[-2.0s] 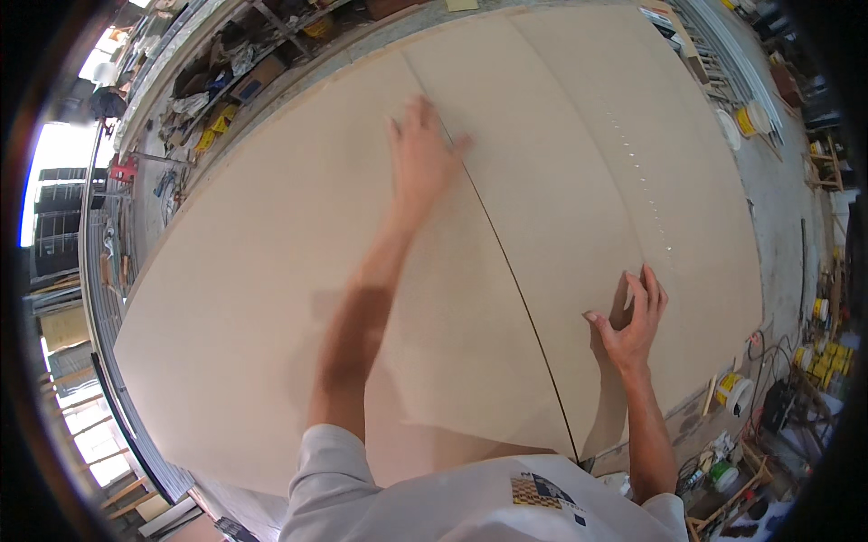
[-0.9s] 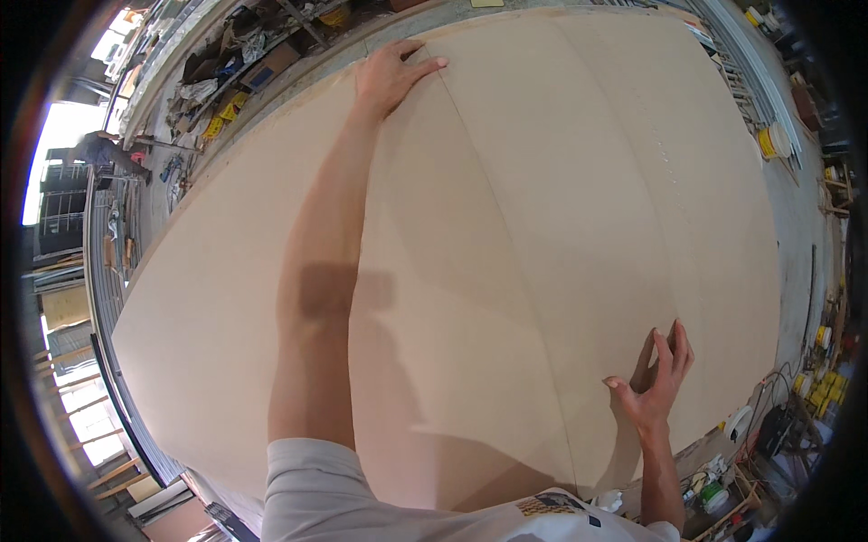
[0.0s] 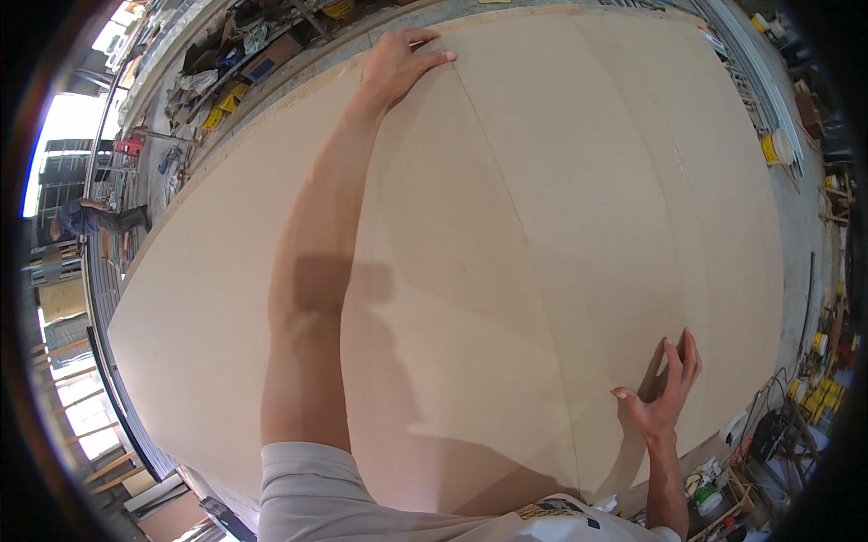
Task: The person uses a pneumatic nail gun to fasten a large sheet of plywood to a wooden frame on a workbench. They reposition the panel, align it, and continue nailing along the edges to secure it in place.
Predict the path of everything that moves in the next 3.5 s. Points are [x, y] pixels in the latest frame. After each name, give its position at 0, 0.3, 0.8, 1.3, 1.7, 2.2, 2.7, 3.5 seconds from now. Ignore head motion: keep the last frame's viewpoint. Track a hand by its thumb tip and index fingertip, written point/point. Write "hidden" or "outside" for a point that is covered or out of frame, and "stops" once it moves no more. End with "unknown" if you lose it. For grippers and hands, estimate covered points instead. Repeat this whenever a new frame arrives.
black pneumatic nail gun: hidden hidden hidden hidden hidden hidden [783, 285] [818, 265]
large plywood sheet: [319, 278] [323, 279] [310, 282] [321, 323] [296, 333] [295, 308] stops
narrow plywood panel: [644, 237] [648, 239] [641, 243] [648, 334] [618, 320] [625, 249] stops
left hand: [452, 60]/[429, 37] [454, 59]/[430, 38] [460, 74]/[433, 35] [605, 329]/[586, 265] [597, 318]/[576, 258] [590, 315]/[572, 258] [568, 317]/[570, 264] [592, 334]/[572, 274]
right hand: [614, 391]/[670, 340] [614, 384]/[667, 338] [614, 367]/[657, 332] [615, 354]/[661, 321] [626, 397]/[670, 359] [570, 438]/[604, 404] [778, 318]/[779, 315] [816, 252]/[816, 266]

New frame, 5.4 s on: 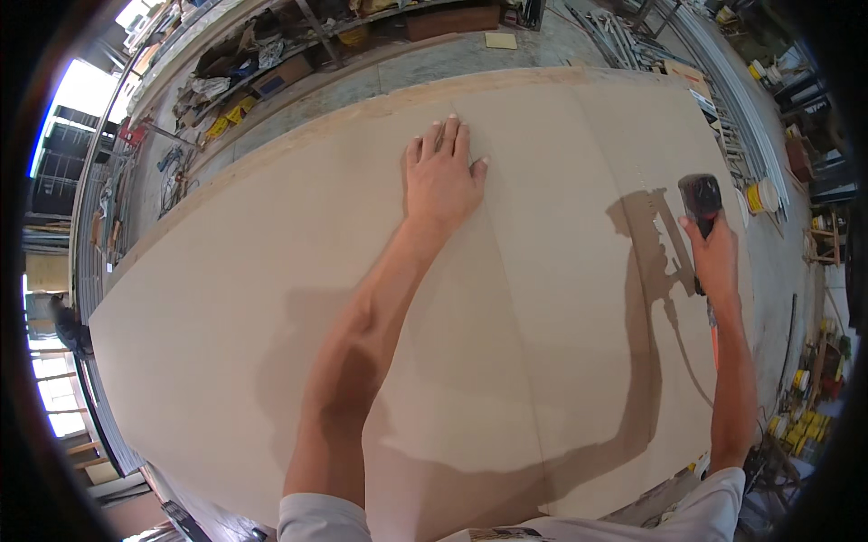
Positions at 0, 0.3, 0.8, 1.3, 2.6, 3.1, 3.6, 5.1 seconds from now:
black pneumatic nail gun: [701, 217] [690, 224] [679, 230] [676, 229] [679, 226] [680, 227] [681, 227] [529, 121]
large plywood sheet: [292, 325] [292, 325] [292, 325] [292, 325] [302, 314] [303, 312] [309, 315] [296, 322]
left hand: [481, 159]/[462, 125] [478, 159]/[461, 124] [482, 160]/[467, 124] [469, 133]/[459, 109] [474, 127]/[453, 93] [474, 130]/[451, 90] [473, 129]/[452, 89] [542, 195]/[515, 150]
right hand: [685, 217]/[700, 208] [678, 225]/[689, 212] [684, 192]/[688, 221] [682, 195]/[688, 222] [679, 195]/[693, 218] [680, 194]/[693, 218] [680, 193]/[694, 218] [492, 83]/[496, 98]

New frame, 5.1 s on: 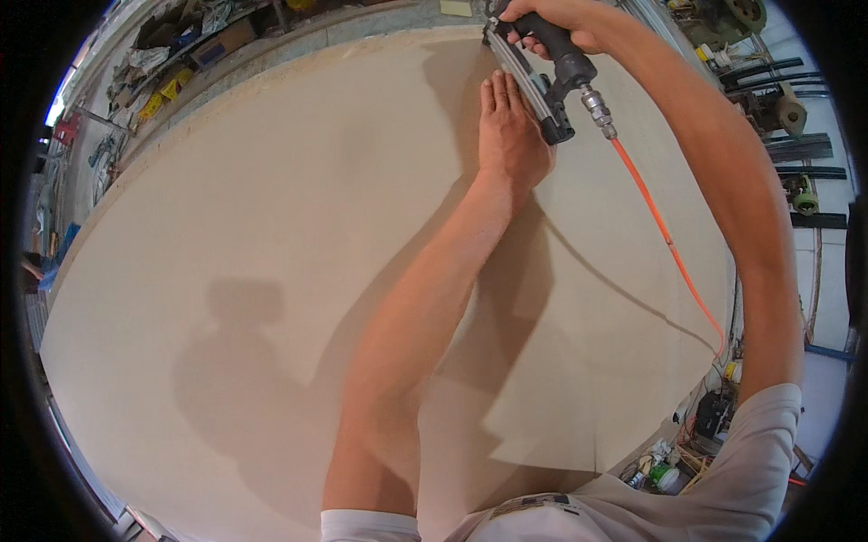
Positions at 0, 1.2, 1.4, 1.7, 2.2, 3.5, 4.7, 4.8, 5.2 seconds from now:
black pneumatic nail gun: [536, 54] [667, 161] [630, 300] [609, 301] [609, 298] [673, 303] [606, 310] [605, 314] [619, 388]
left hand: [543, 125]/[517, 81] [525, 121]/[492, 73] [520, 129]/[496, 75] [529, 132]/[501, 76] [540, 143]/[512, 80] [600, 202]/[594, 196] [593, 190]/[592, 190] [590, 193]/[588, 195] [597, 187]/[590, 182]
right hand: [502, 16]/[505, 29] [660, 161]/[639, 148] [622, 317]/[613, 297] [592, 318]/[593, 316] [593, 312]/[596, 316] [695, 273]/[678, 294] [590, 323]/[587, 327] [589, 327]/[588, 333] [608, 406]/[607, 398]

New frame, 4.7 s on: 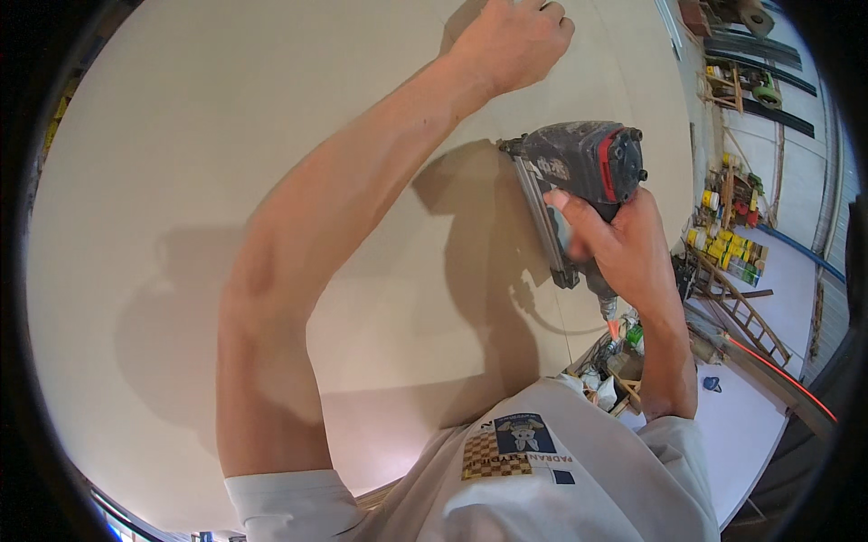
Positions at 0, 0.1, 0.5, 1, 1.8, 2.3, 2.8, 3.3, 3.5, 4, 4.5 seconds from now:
black pneumatic nail gun: [576, 183] [576, 188] [599, 272] [605, 328] [546, 51] [546, 52] [546, 51] [542, 52] [540, 52] [599, 332] [579, 382]
left hand: [540, 40]/[539, 41] [536, 43]/[534, 47] [545, 37]/[534, 32] [527, 159]/[504, 89] [524, 194]/[500, 125] [530, 185]/[509, 119] [532, 184]/[511, 117] [531, 183]/[510, 118] [527, 183]/[505, 119] [527, 221]/[525, 163] [608, 247]/[621, 216]
right hand: [559, 200]/[554, 204] [558, 205]/[556, 211] [589, 294]/[586, 283] [598, 344]/[595, 336] [518, 47]/[510, 48] [520, 45]/[514, 44] [523, 46]/[516, 45] [520, 49]/[514, 50] [524, 46]/[518, 51] [586, 350]/[585, 343] [578, 399]/[582, 378]

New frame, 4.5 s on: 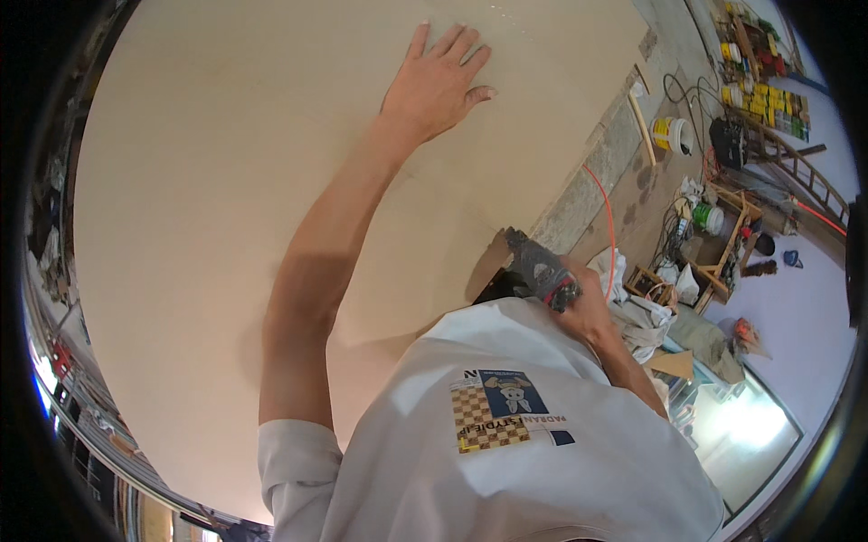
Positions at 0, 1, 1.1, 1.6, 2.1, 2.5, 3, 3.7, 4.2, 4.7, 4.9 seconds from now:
black pneumatic nail gun: [541, 270] [536, 272] [539, 272] [539, 278] [541, 275] [543, 275] [548, 288] [510, 241] [512, 243] [542, 257] [547, 249]
left hand: [486, 90]/[483, 49] [477, 171]/[464, 116] [479, 173]/[463, 115] unknown
right hand: [544, 293]/[546, 263] [539, 293]/[537, 263] [543, 292]/[541, 265] [544, 296]/[544, 267] [547, 290]/[549, 271] [551, 291]/[554, 272] [553, 313]/[550, 288] [512, 264]/[512, 242] [516, 267]/[514, 247] [544, 284]/[547, 266] [543, 276]/[549, 264]

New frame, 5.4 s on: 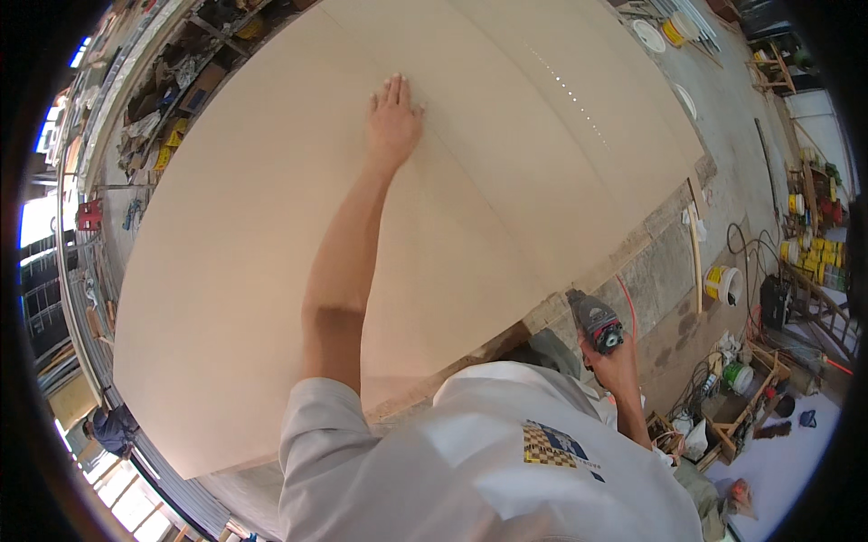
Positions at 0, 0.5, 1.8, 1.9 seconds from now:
black pneumatic nail gun: [595, 322] [601, 323] [729, 246] [728, 248]
large plywood sheet: [271, 264] [272, 273] [338, 237] [341, 236]
narrow plywood panel: [542, 115] [566, 146] [647, 101] [652, 103]
left hand: [421, 107]/[402, 77] [499, 278]/[498, 238] [500, 217]/[462, 210] [508, 222]/[470, 215]
right hand: [581, 341]/[588, 343] [584, 339]/[590, 343] [726, 251]/[725, 251] [724, 252]/[723, 252]

